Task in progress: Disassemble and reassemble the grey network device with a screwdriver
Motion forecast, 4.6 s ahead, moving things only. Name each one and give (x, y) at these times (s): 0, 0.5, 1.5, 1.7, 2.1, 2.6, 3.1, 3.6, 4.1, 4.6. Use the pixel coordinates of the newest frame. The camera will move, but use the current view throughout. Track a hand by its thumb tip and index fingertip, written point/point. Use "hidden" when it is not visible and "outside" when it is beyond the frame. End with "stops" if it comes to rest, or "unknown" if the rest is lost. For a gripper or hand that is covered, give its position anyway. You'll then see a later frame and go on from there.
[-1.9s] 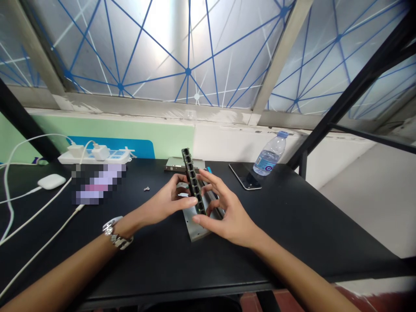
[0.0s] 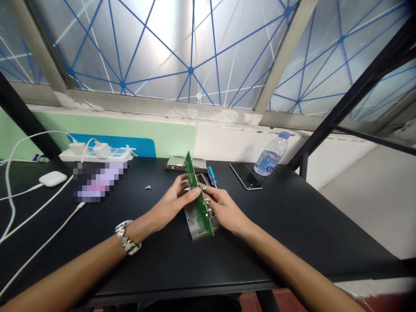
green circuit board: (199, 195) (196, 203) (196, 195) (197, 195) (199, 185) (203, 178) (197, 194) (197, 189) (193, 184) (197, 187)
left hand: (198, 189)/(196, 175) (200, 199)/(193, 173) (189, 182)/(194, 172) (192, 182)/(193, 170) (189, 176)/(186, 187) (183, 172)/(186, 179) (187, 189)/(186, 169) (186, 193)/(190, 166) (184, 187)/(190, 167) (195, 189)/(195, 176)
right hand: (199, 192)/(189, 185) (205, 189)/(191, 193) (202, 205)/(190, 185) (201, 210)/(190, 182) (205, 192)/(201, 181) (212, 189)/(210, 192) (216, 189)/(221, 158) (202, 209)/(203, 200) (207, 191)/(204, 189) (201, 199)/(207, 200)

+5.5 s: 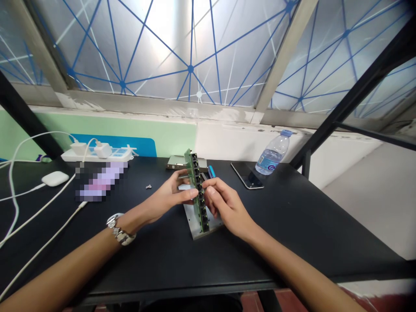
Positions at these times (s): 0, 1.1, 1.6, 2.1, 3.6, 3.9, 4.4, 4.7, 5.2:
green circuit board: (197, 191) (199, 176) (198, 190) (197, 197) (193, 198) (189, 198) (197, 194) (198, 202) (199, 204)
left hand: (198, 190)/(195, 173) (182, 174)/(181, 174) (176, 166)/(182, 169) (188, 180)/(188, 176) (194, 181)/(200, 178) (193, 182)/(199, 178) (185, 183)/(181, 182) (187, 190)/(180, 174) (189, 194)/(182, 178)
right hand: (205, 191)/(203, 193) (210, 186)/(214, 186) (217, 190)/(214, 171) (206, 192)/(208, 176) (185, 270)/(201, 172) (182, 266)/(197, 173) (207, 193)/(207, 183) (209, 198)/(209, 195) (211, 199)/(212, 194)

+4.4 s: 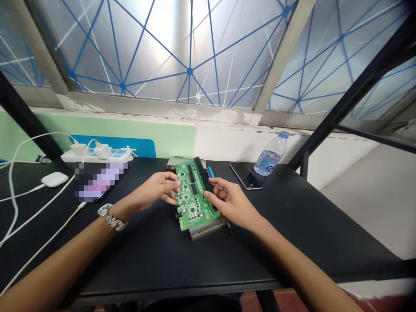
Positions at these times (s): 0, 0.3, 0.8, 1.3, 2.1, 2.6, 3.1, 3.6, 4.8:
green circuit board: (196, 194) (196, 202) (198, 205) (197, 207) (197, 208) (201, 206) (201, 207) (197, 207) (195, 206)
grey metal case tray: (207, 224) (207, 224) (207, 224) (207, 224) (207, 224) (201, 209) (201, 208) (197, 207) (196, 207)
left hand: (184, 183)/(180, 182) (186, 190)/(179, 175) (188, 195)/(181, 178) (184, 191)/(181, 179) (184, 192)/(182, 178) (182, 190)/(182, 176) (171, 179)/(173, 179) (145, 184)/(147, 185) (178, 182)/(178, 184)
right hand: (205, 193)/(205, 184) (208, 198)/(207, 196) (209, 199)/(210, 194) (209, 201)/(210, 193) (210, 203)/(207, 193) (214, 201)/(212, 188) (216, 207)/(214, 193) (214, 215)/(210, 199) (209, 208)/(207, 196)

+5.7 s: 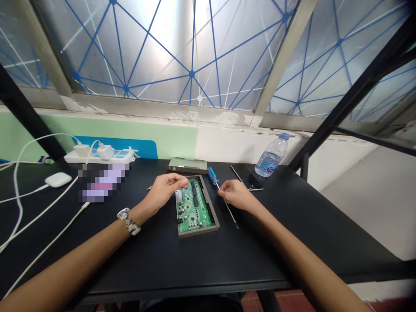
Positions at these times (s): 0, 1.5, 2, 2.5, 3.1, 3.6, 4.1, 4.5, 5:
blue-handled screwdriver: (218, 188) (237, 169) (237, 169) (237, 168) (237, 170) (237, 171) (237, 171) (239, 166) (204, 138)
left hand: (188, 181)/(188, 183) (186, 177)/(188, 181) (186, 177)/(188, 182) (187, 178)/(189, 180) (186, 176)/(188, 180) (185, 175)/(187, 179) (186, 176)/(188, 181) (189, 177)/(191, 182) (199, 170)/(198, 169)
right hand: (218, 194)/(221, 195) (225, 172)/(225, 172) (224, 173)/(224, 172) (226, 171)/(226, 172) (224, 173)/(224, 173) (224, 174)/(223, 174) (224, 173)/(223, 173) (223, 169)/(220, 170) (201, 152)/(202, 156)

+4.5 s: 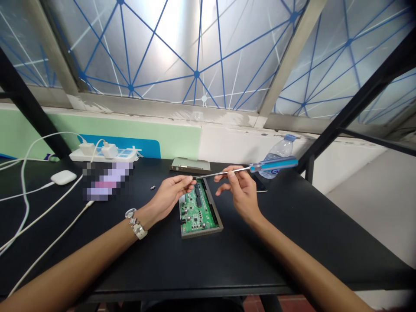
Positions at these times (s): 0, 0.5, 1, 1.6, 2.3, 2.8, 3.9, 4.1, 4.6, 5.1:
blue-handled screwdriver: (249, 168) (211, 139) (206, 146) stops
left hand: (193, 178)/(195, 182) (203, 170)/(202, 170) (203, 174)/(202, 175) (203, 175)/(202, 175) (203, 173)/(204, 174) (202, 173)/(206, 175) (202, 171)/(206, 172) (205, 172)/(206, 168) (203, 171)/(204, 171) (205, 171)/(205, 165)
right hand: (228, 170)/(225, 171) (206, 153)/(207, 157) (202, 159)/(203, 162) (201, 160)/(203, 163) (199, 162)/(203, 164) (202, 163)/(197, 161) (202, 160)/(200, 158) (201, 160)/(203, 159) (199, 162)/(199, 158) (200, 160)/(203, 160)

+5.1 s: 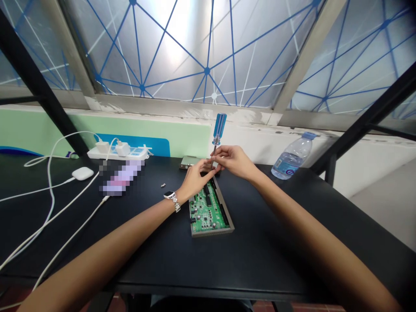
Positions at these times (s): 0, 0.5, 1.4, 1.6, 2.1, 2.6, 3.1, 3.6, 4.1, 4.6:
left hand: (216, 170)/(217, 164) (214, 170)/(214, 170) (216, 171)/(216, 171) (215, 171)/(217, 171) (215, 171)/(219, 171) (214, 170)/(219, 170) (214, 171)/(219, 170) (201, 175)/(204, 178) (201, 174)/(205, 176) (182, 175)/(181, 176)
right hand: (212, 160)/(214, 160) (210, 158)/(215, 158) (212, 157)/(216, 158) (211, 157)/(216, 158) (212, 159)/(214, 160) (214, 151)/(212, 149) (217, 147)/(217, 147) (216, 147)/(219, 147) (219, 146)/(224, 146) (220, 145)/(225, 145)

